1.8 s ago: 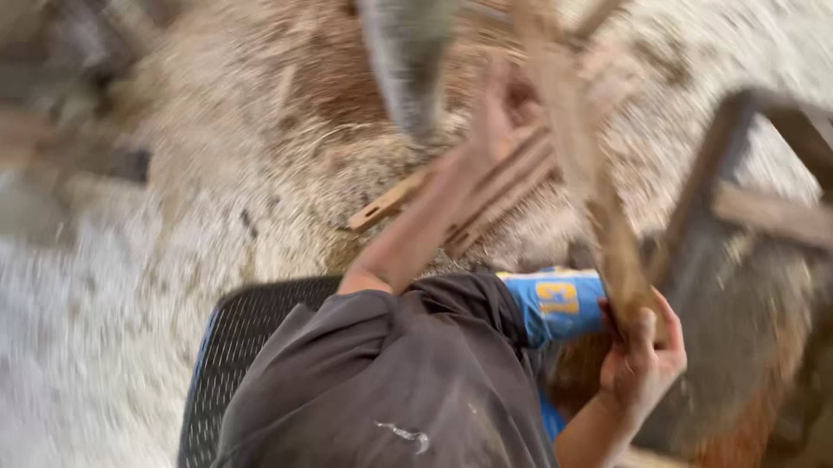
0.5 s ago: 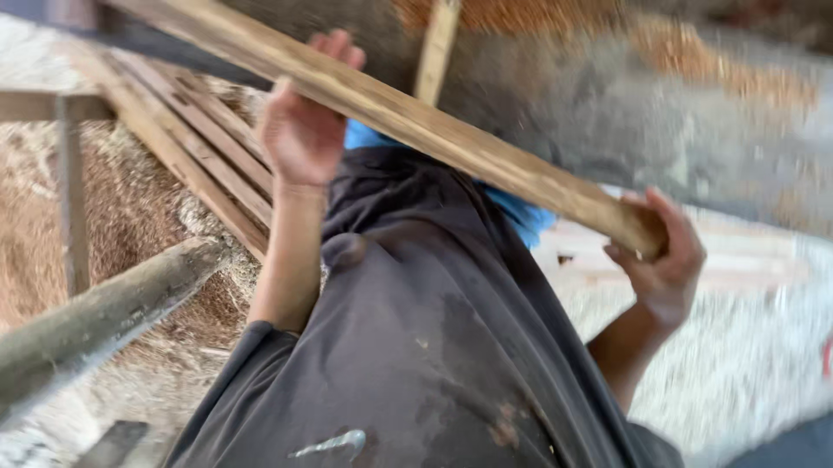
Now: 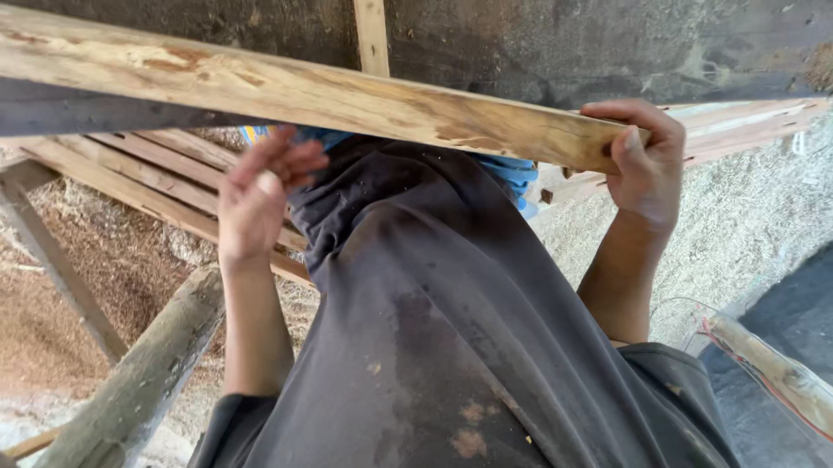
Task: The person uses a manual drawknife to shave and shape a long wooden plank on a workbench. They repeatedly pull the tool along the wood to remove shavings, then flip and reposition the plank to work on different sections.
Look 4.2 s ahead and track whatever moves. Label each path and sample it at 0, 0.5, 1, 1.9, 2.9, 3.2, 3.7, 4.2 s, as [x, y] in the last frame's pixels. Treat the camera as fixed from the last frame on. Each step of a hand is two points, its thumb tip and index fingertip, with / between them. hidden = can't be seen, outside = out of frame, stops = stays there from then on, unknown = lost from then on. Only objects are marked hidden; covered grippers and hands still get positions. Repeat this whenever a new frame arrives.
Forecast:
long wooden plank with pencil marks: [286, 91] [261, 66] [115, 60] outside outside outside outside outside
left hand: [277, 172]/[291, 125] [369, 171]/[342, 118] [282, 99]/[277, 40] [290, 48]/[258, 4] outside outside outside outside
right hand: [629, 131]/[592, 114] [590, 71]/[540, 100] [572, 85]/[547, 62] outside/[447, 0] outside outside outside outside

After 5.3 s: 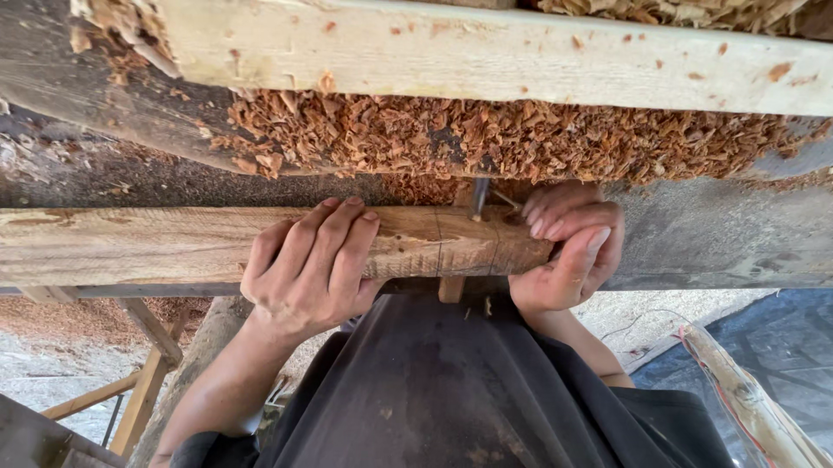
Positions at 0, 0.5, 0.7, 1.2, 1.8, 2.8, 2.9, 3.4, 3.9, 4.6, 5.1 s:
long wooden plank with pencil marks: [208, 244] [211, 225] [211, 217] [208, 234] [222, 224] [226, 223] [236, 221] [241, 211] [240, 191] [249, 207] [248, 203]
left hand: [368, 248]/[364, 211] [365, 224]/[366, 189] [372, 220]/[368, 180] [384, 240]/[372, 193] [367, 227]/[378, 188] [394, 223]/[387, 182] [385, 223]/[388, 186] [385, 219]/[391, 177] [397, 194]/[398, 149] [407, 212]/[406, 169] [396, 203]/[407, 164]
right hand: [604, 238]/[558, 238] [622, 203]/[580, 208] [630, 197]/[585, 204] [603, 214]/[565, 218] [625, 201]/[588, 209] [626, 198]/[589, 202] [628, 196]/[589, 203] [642, 186]/[604, 196] [666, 162]/[632, 172] [642, 176]/[608, 182] [660, 171]/[621, 179]

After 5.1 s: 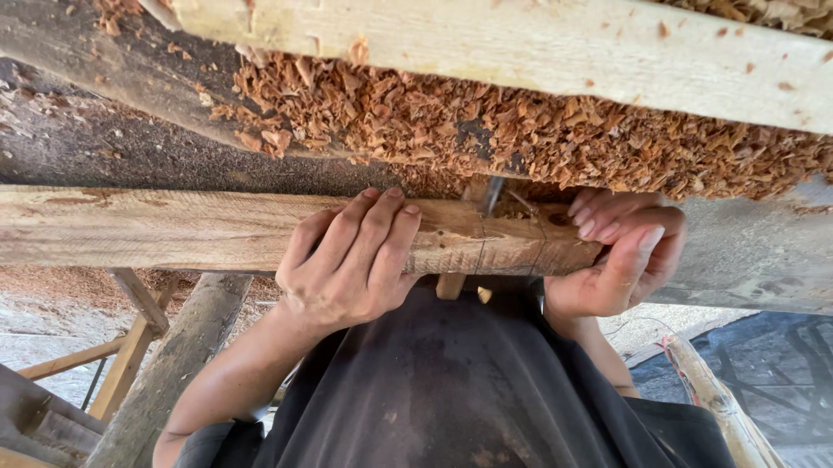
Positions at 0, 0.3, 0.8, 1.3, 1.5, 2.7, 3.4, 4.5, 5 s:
long wooden plank with pencil marks: [241, 231] [242, 224] [248, 207] [231, 219] [231, 220] [214, 206] [214, 208] [236, 199] [201, 198]
left hand: [392, 239]/[406, 200] [396, 232]/[408, 190] [409, 211]/[412, 164] [418, 231]/[397, 181] [400, 235]/[394, 181] [403, 218]/[371, 168] [380, 226]/[364, 180] [410, 208]/[409, 163] [394, 204]/[369, 162]
right hand: [659, 234]/[619, 234] [667, 227]/[627, 228] [674, 205]/[660, 192] [643, 215]/[614, 215] [635, 202]/[607, 203] [609, 214]/[587, 211] [595, 212]/[577, 212] [647, 189]/[616, 198] [627, 196]/[606, 204]

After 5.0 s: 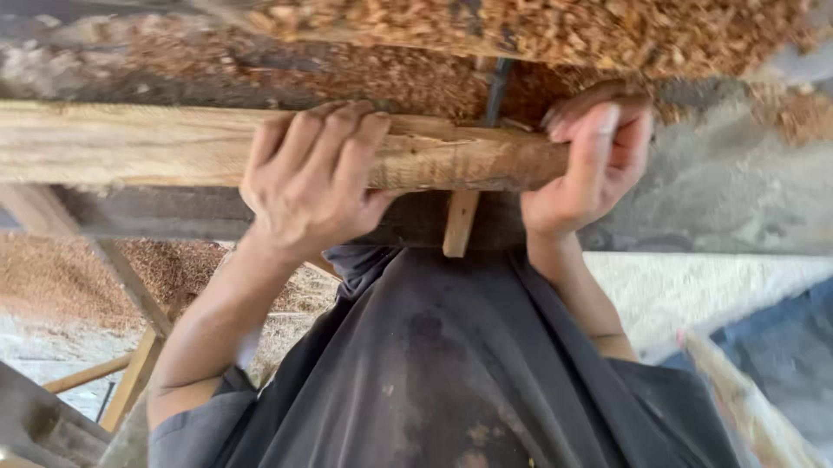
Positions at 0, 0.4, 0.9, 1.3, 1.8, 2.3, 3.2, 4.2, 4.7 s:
long wooden plank with pencil marks: [215, 147] [275, 220] [312, 239] [372, 220] [449, 224] [454, 210] [461, 184] [466, 166] [465, 193]
left hand: [396, 158]/[370, 113] [412, 233]/[401, 215] [338, 243]/[253, 216] [336, 200]/[328, 183] [382, 254]/[327, 213] [365, 221]/[338, 175] [370, 173]/[379, 145] [416, 173]/[377, 127] [390, 184]/[382, 150]
right hand: [618, 122]/[599, 136] [566, 236]/[560, 204] [755, 247]/[728, 212] unknown

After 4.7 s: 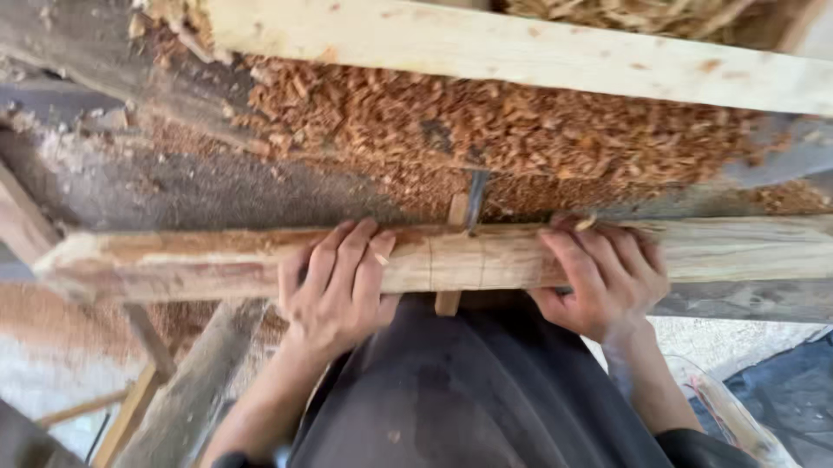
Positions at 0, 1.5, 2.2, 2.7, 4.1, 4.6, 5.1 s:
long wooden plank with pencil marks: [456, 259] [463, 234] [467, 253] [467, 241] [478, 252] [478, 241] [479, 232]
left hand: [383, 251]/[376, 220] [380, 227]/[384, 197] [389, 247]/[397, 214] [383, 224]/[399, 200] [396, 243]/[406, 214] [393, 229]/[409, 201] [405, 223]/[401, 199]
right hand: [538, 260]/[549, 224] [539, 234]/[566, 194] [545, 265]/[568, 225] [542, 253]/[572, 219] [562, 260]/[582, 227] [561, 251]/[587, 219] [558, 244]/[590, 195]

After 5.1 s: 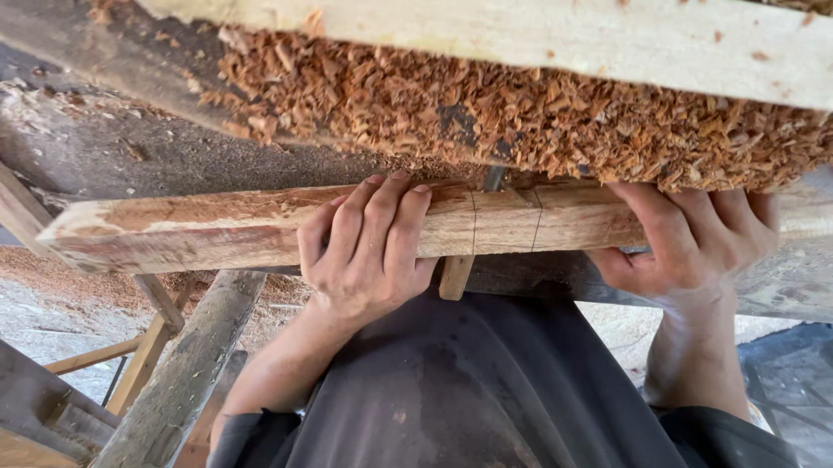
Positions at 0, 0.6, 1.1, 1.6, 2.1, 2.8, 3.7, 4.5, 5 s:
long wooden plank with pencil marks: [495, 220] [501, 242] [500, 238] [506, 238] [506, 234] [505, 227] [470, 226] [453, 230] [489, 254]
left hand: [414, 209]/[410, 183] [416, 235]/[423, 205] [416, 233]/[428, 201] [422, 229]/[425, 199] [418, 216]/[426, 190] [432, 205]/[424, 176] [375, 204]/[382, 175] [367, 188]/[374, 165] [399, 298]/[361, 246]
right hand: [579, 234]/[621, 181] [589, 249]/[616, 215] [591, 243]/[617, 214] [591, 239]/[616, 211] [588, 247]/[618, 206] [583, 258]/[623, 203] [540, 236]/[581, 200] [520, 246]/[570, 211] [589, 272]/[600, 266]

